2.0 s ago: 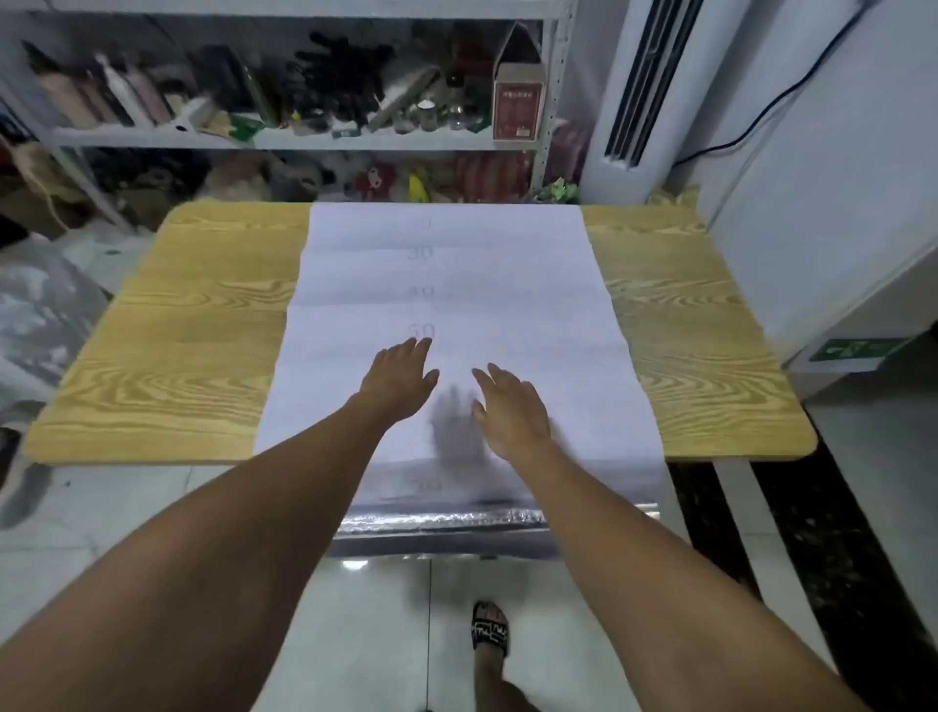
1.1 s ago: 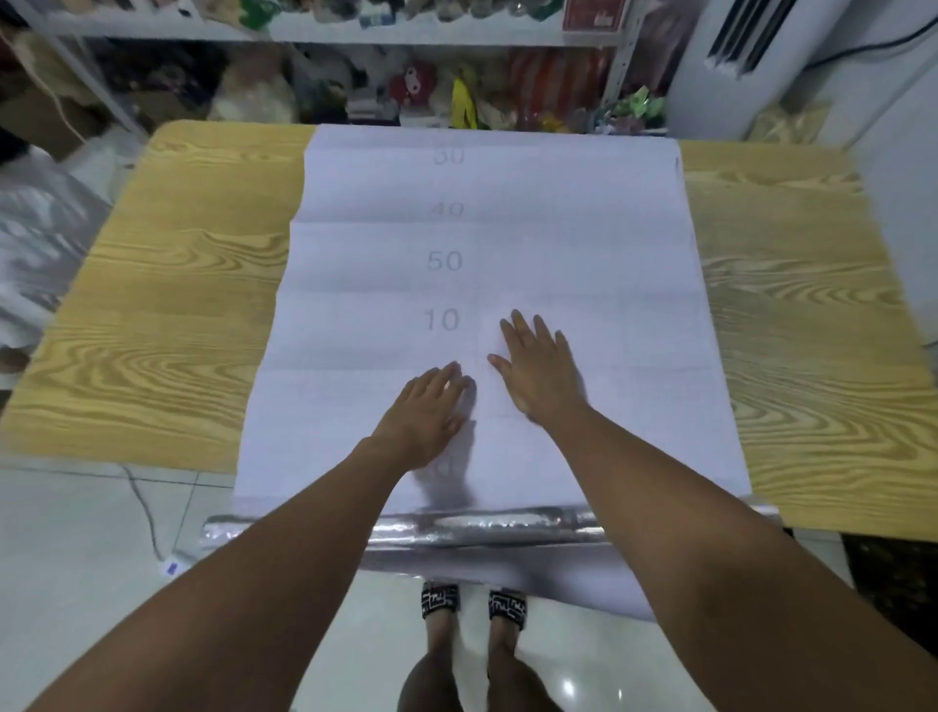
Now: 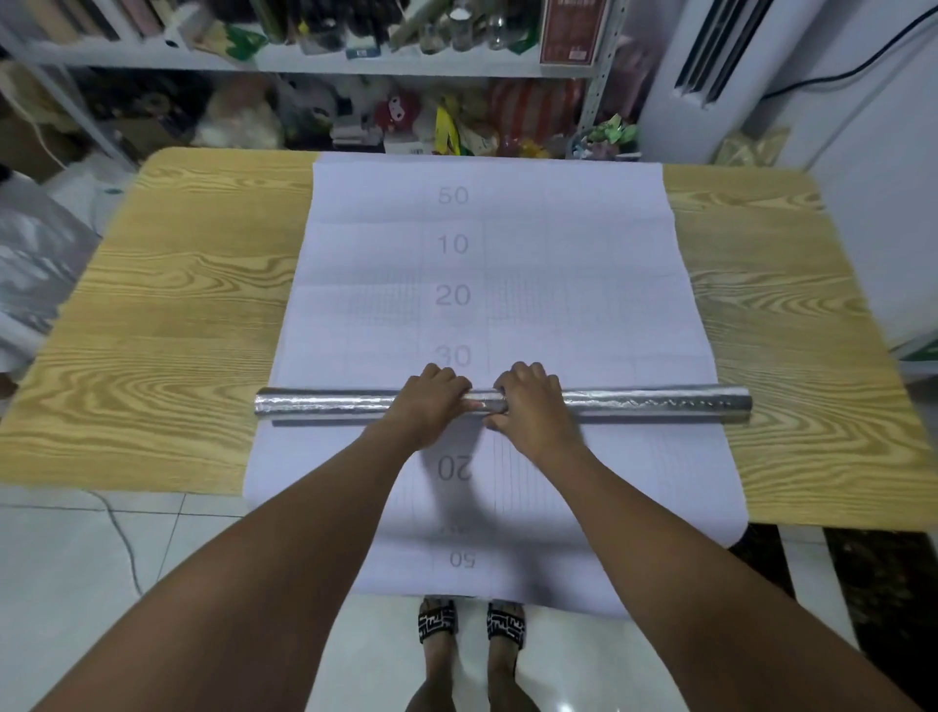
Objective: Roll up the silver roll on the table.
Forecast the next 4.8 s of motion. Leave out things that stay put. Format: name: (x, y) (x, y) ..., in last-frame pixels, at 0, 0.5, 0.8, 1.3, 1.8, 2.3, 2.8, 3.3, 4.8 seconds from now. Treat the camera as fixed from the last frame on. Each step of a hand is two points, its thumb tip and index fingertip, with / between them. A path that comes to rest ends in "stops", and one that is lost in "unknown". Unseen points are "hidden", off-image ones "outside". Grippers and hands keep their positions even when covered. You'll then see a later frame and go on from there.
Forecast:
silver foil roll with white backing: (501, 402) (484, 416) (487, 431) (486, 425) (485, 416) (479, 412) stops
left hand: (469, 400)/(464, 390) (459, 426)/(454, 407) (460, 434)/(460, 406) (450, 423)/(458, 408) (457, 423)/(458, 401) (443, 395)/(448, 383) (452, 411)/(455, 389) (443, 397)/(448, 388) (444, 424)/(443, 388)
right hand: (484, 414)/(495, 386) (489, 425)/(498, 406) (489, 425)/(500, 420) (481, 442)/(505, 413) (512, 414)/(499, 402) (491, 422)/(496, 394) (521, 405)/(501, 395) (487, 414)/(494, 387) (501, 406)/(498, 394)

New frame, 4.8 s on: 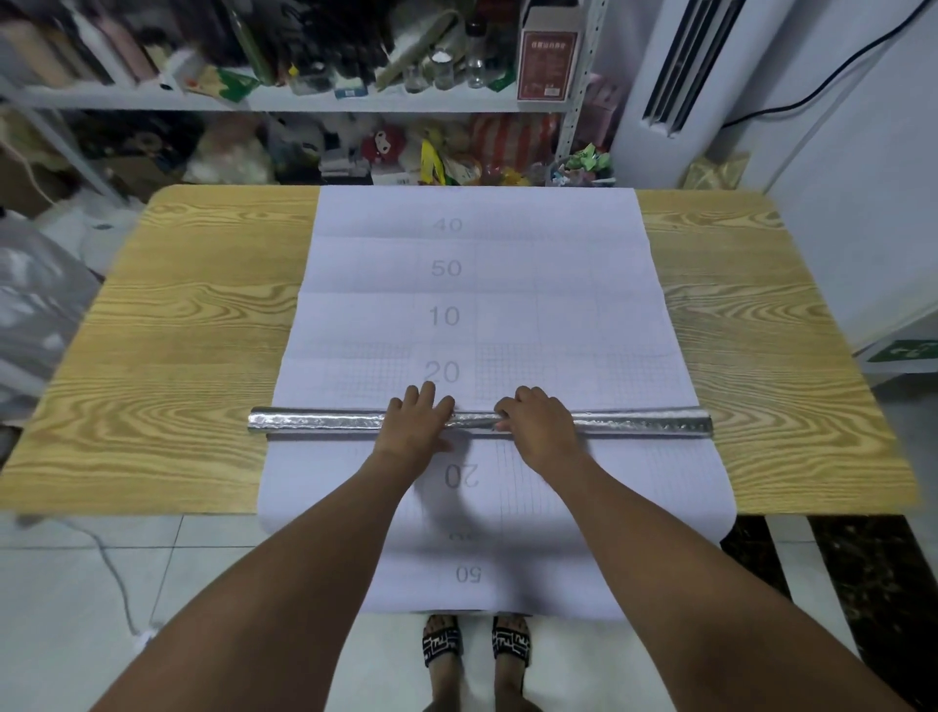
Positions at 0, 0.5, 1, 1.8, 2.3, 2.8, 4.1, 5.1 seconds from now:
left hand: (448, 435)/(445, 401) (424, 420)/(441, 391) (433, 423)/(447, 400) (438, 421)/(454, 407) (456, 437)/(455, 411) (444, 415)/(459, 402) (446, 406)/(450, 393) (463, 411)/(460, 383)
right hand: (500, 416)/(497, 405) (494, 418)/(503, 400) (518, 413)/(520, 406) (504, 437)/(505, 401) (508, 426)/(505, 423) (498, 439)/(504, 403) (490, 416)/(492, 382) (483, 424)/(496, 394)

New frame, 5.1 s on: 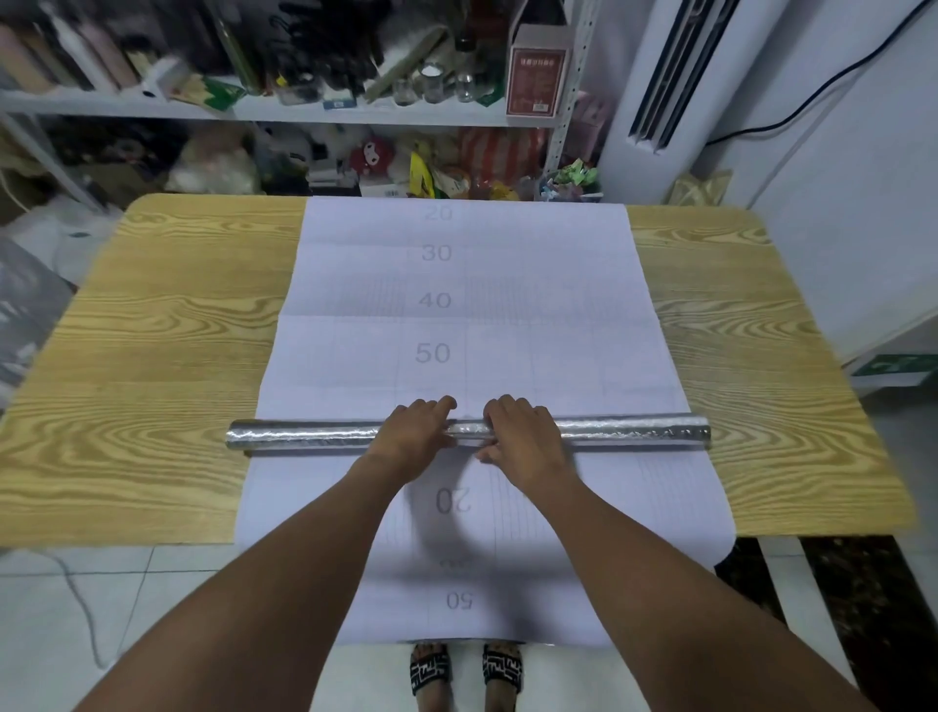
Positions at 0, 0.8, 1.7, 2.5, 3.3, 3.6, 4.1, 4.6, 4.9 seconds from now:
left hand: (455, 430)/(451, 401) (441, 439)/(447, 407) (449, 450)/(446, 408) (436, 425)/(447, 399) (435, 426)/(439, 406) (446, 418)/(444, 407) (442, 424)/(436, 410) (442, 414)/(444, 383) (445, 423)/(444, 408)
right hand: (476, 444)/(489, 412) (477, 432)/(490, 423) (500, 432)/(490, 419) (486, 421)/(496, 406) (477, 425)/(486, 406) (491, 434)/(486, 394) (486, 412)/(486, 409) (490, 427)/(486, 400) (485, 421)/(488, 410)

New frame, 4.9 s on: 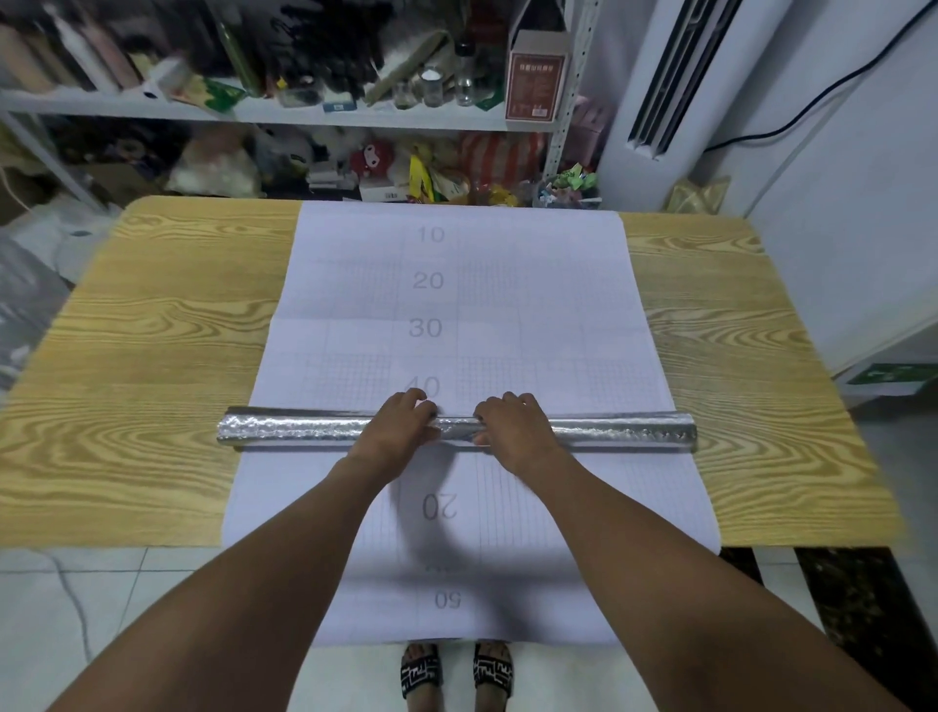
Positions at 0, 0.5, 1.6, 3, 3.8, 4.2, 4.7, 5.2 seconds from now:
left hand: (433, 429)/(433, 413) (438, 421)/(437, 397) (446, 428)/(439, 413) (445, 424)/(443, 410) (443, 431)/(441, 401) (443, 448)/(437, 414) (436, 445)/(439, 405) (434, 436)/(423, 423)
right hand: (474, 427)/(478, 416) (463, 443)/(479, 408) (468, 454)/(482, 400) (472, 433)/(496, 412) (466, 445)/(494, 420) (469, 444)/(492, 422) (475, 426)/(488, 403) (469, 439)/(488, 425)

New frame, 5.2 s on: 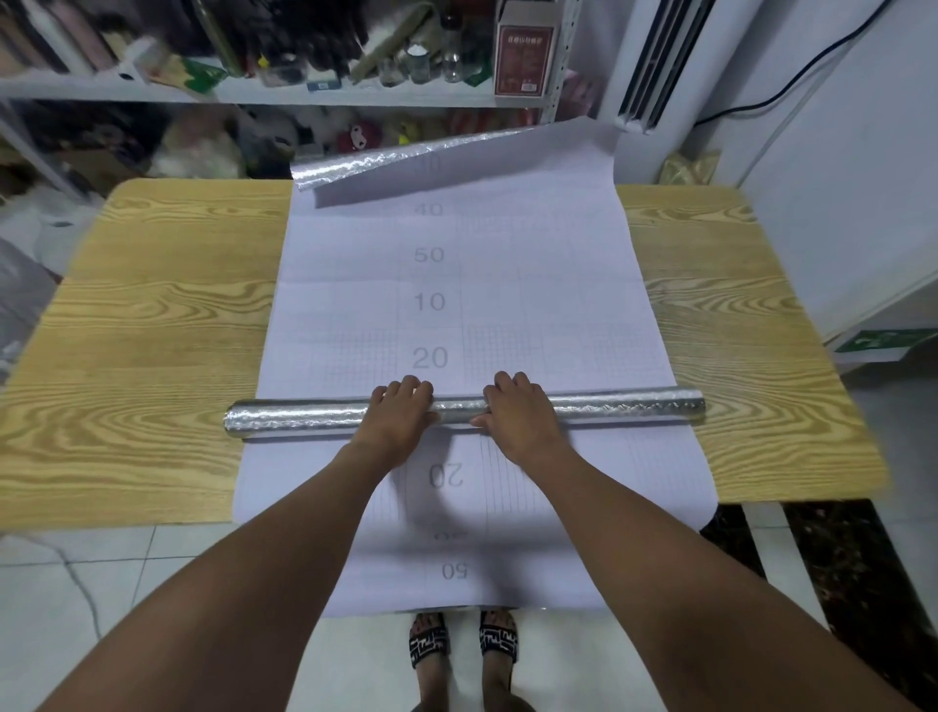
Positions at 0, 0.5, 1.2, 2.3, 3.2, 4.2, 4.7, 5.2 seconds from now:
left hand: (438, 408)/(425, 396) (439, 418)/(421, 386) (435, 436)/(426, 383) (435, 422)/(418, 393) (429, 406)/(421, 396) (431, 409)/(420, 396) (430, 429)/(421, 376) (420, 405)/(421, 372)
right hand: (472, 410)/(489, 396) (477, 407)/(495, 403) (473, 418)/(484, 397) (472, 409)/(487, 393) (471, 410)/(490, 390) (486, 422)/(487, 384) (480, 410)/(487, 399) (465, 435)/(480, 400)

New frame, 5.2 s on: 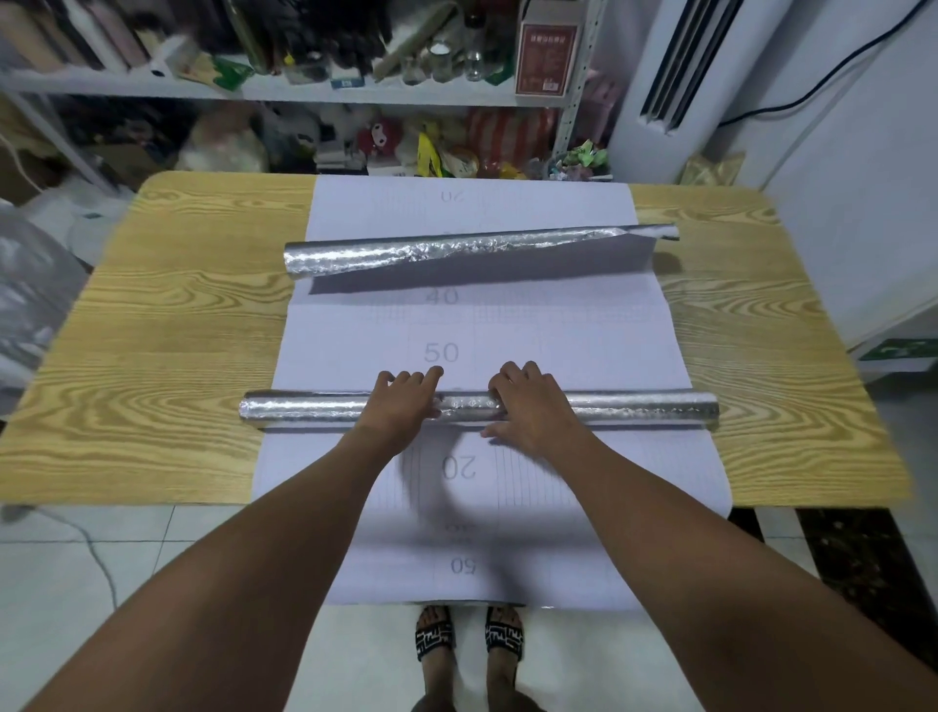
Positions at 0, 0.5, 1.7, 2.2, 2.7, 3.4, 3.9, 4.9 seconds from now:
silver foil roll with white backing: (476, 408) (475, 406) (474, 406) (475, 395) (476, 380) (468, 372) (470, 369) (473, 360)
left hand: (436, 397)/(438, 365) (441, 417)/(427, 384) (449, 416)/(435, 379) (443, 399)/(428, 371) (450, 398)/(445, 362) (429, 387)/(425, 363) (417, 406)/(430, 362) (417, 386)/(429, 347)
right hand: (480, 428)/(495, 394) (487, 401)/(484, 377) (482, 397)/(486, 378) (478, 404)/(494, 376) (486, 374)/(485, 341) (476, 380)/(494, 358) (492, 393)/(491, 354) (479, 375)/(489, 351)

